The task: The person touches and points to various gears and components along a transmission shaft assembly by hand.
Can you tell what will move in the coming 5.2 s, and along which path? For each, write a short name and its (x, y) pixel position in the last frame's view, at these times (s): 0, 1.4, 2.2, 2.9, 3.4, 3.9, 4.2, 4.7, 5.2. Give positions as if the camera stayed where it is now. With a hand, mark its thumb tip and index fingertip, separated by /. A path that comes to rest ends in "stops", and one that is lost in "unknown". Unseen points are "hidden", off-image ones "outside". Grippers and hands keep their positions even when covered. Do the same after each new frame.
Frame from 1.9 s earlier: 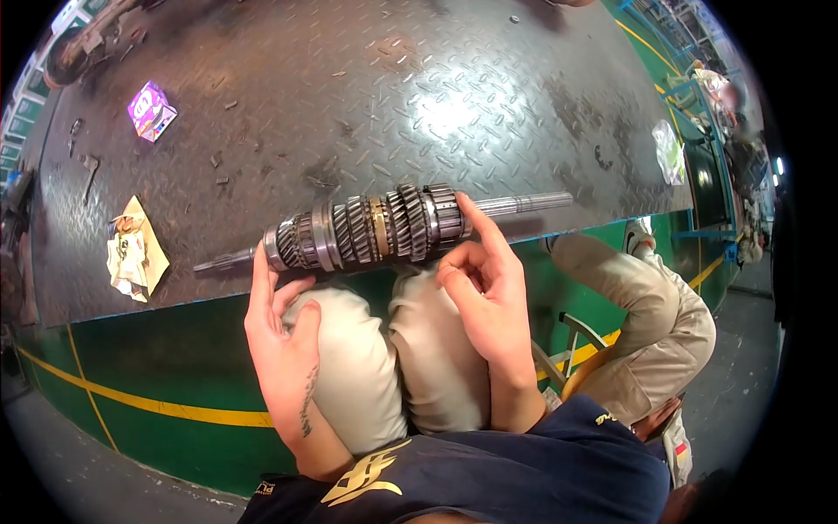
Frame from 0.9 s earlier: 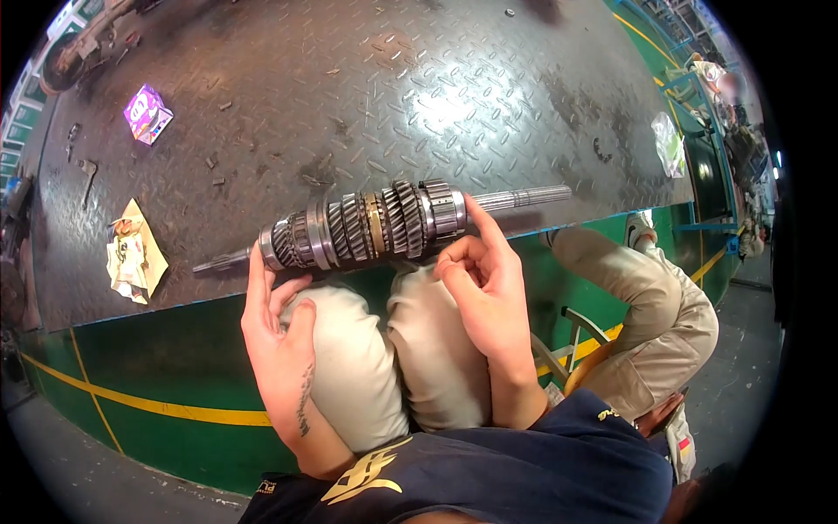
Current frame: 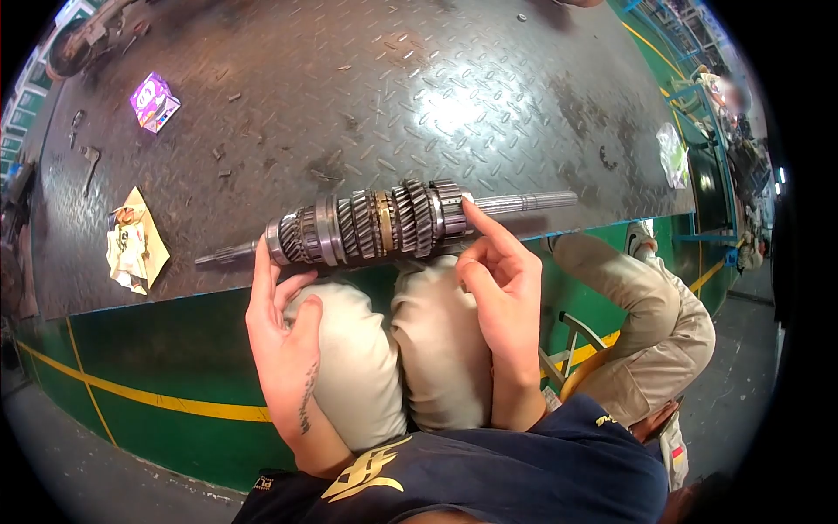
right hand: (461, 264)/(466, 203) (453, 261)/(480, 197) (451, 266)/(460, 209) (459, 262)/(461, 217) (463, 260)/(458, 234) stops

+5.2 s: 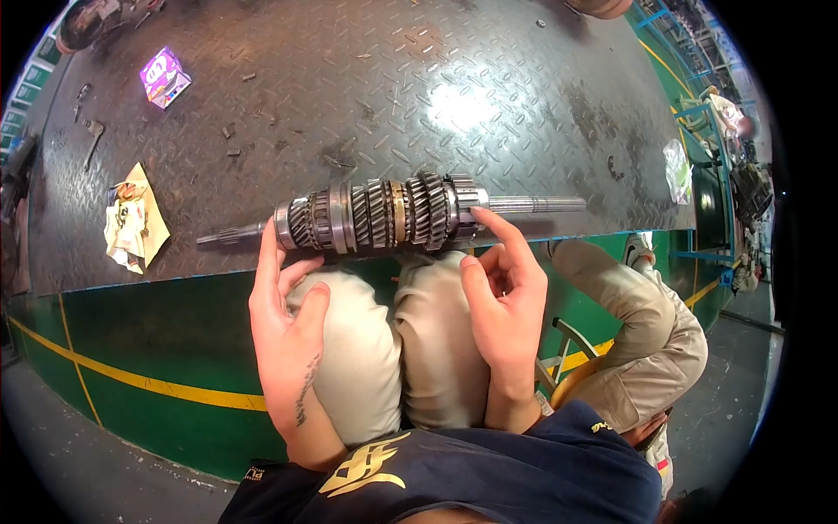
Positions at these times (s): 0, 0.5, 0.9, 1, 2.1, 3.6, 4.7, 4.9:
right hand: (472, 260)/(475, 230) (468, 259)/(473, 226) (460, 262)/(473, 234) (463, 262)/(475, 245) (459, 273)/(472, 222) (453, 271)/(468, 226) (456, 267)/(478, 212) (458, 264)/(469, 235)

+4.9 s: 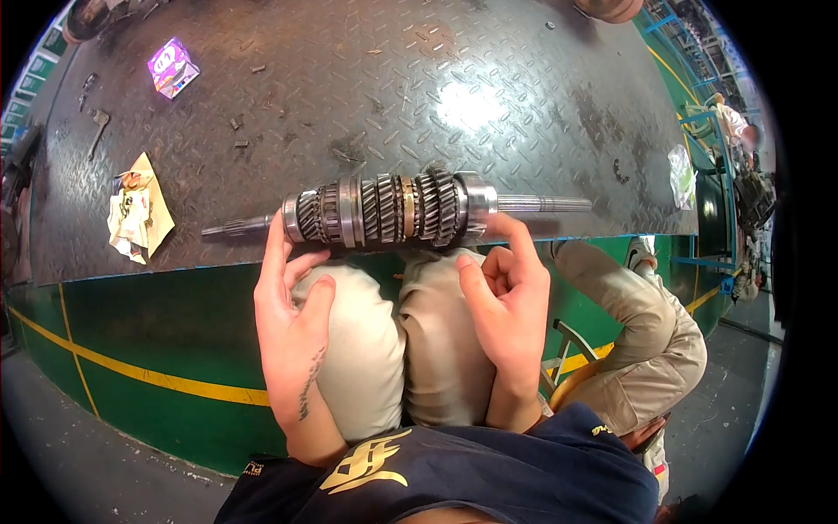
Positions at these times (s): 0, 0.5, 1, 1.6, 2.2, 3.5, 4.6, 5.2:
right hand: (466, 260)/(477, 232) (465, 261)/(485, 210) (463, 260)/(475, 237) (472, 256)/(487, 224) (471, 260)/(476, 246) (461, 262)/(487, 234) (456, 263)/(483, 214) (464, 260)/(478, 256)

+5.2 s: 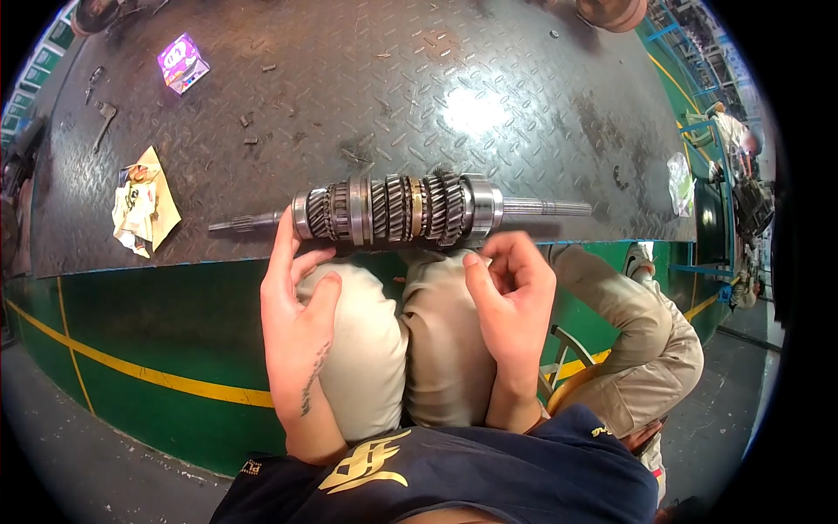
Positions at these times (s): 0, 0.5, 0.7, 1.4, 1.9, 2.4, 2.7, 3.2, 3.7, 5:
right hand: (469, 260)/(482, 256) (463, 266)/(471, 280) (467, 263)/(476, 251) (468, 265)/(469, 252) (470, 260)/(483, 225) (470, 262)/(481, 226) (466, 264)/(489, 215) (471, 259)/(482, 233) (470, 260)/(490, 213) (477, 259)/(485, 233)

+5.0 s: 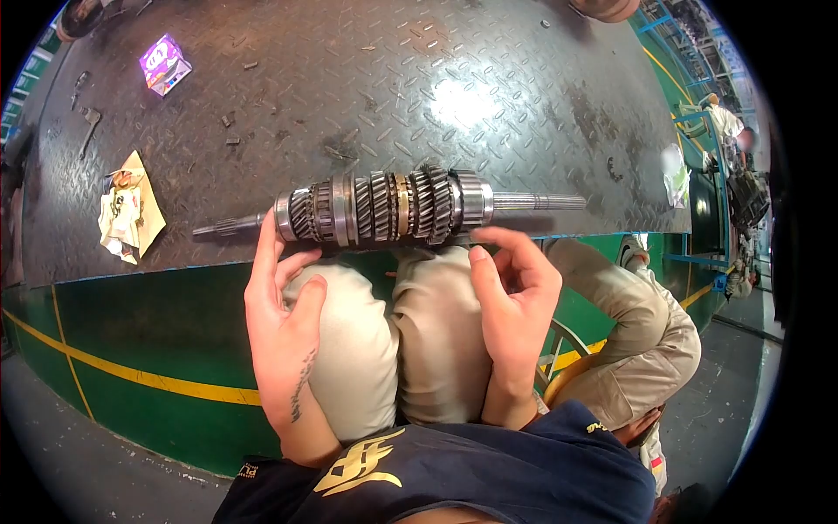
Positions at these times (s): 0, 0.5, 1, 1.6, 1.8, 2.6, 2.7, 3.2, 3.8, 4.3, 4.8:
right hand: (469, 257)/(477, 229) (453, 259)/(485, 192) (474, 245)/(481, 259) (461, 256)/(481, 197) (465, 255)/(480, 212) (471, 252)/(480, 219) (467, 258)/(468, 250) (465, 253)/(482, 208) (472, 253)/(472, 238) (463, 250)/(491, 192) (461, 246)/(469, 236)

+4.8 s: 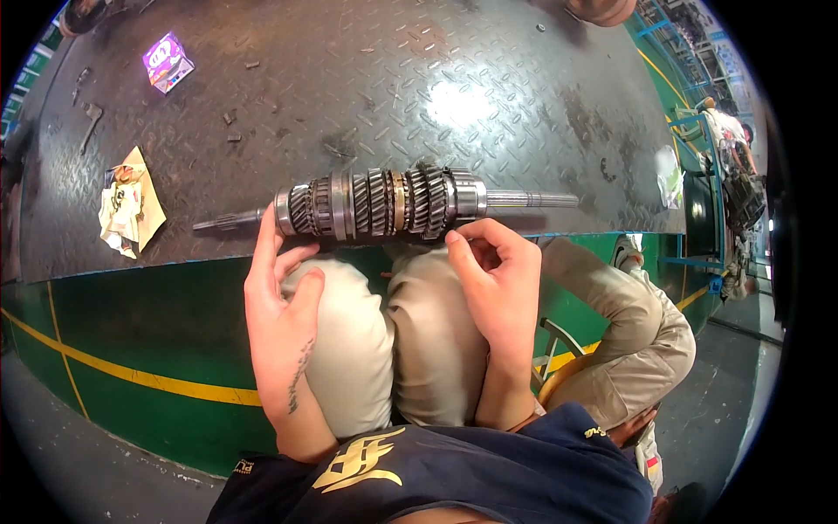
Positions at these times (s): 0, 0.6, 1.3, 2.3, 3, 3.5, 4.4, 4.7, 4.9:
right hand: (455, 241)/(463, 231) (468, 244)/(471, 221) (472, 241)/(470, 228) (473, 245)/(471, 236) (472, 245)/(472, 223) (473, 244)/(472, 236) (461, 246)/(475, 207) (456, 246)/(474, 198) (457, 242)/(473, 205)

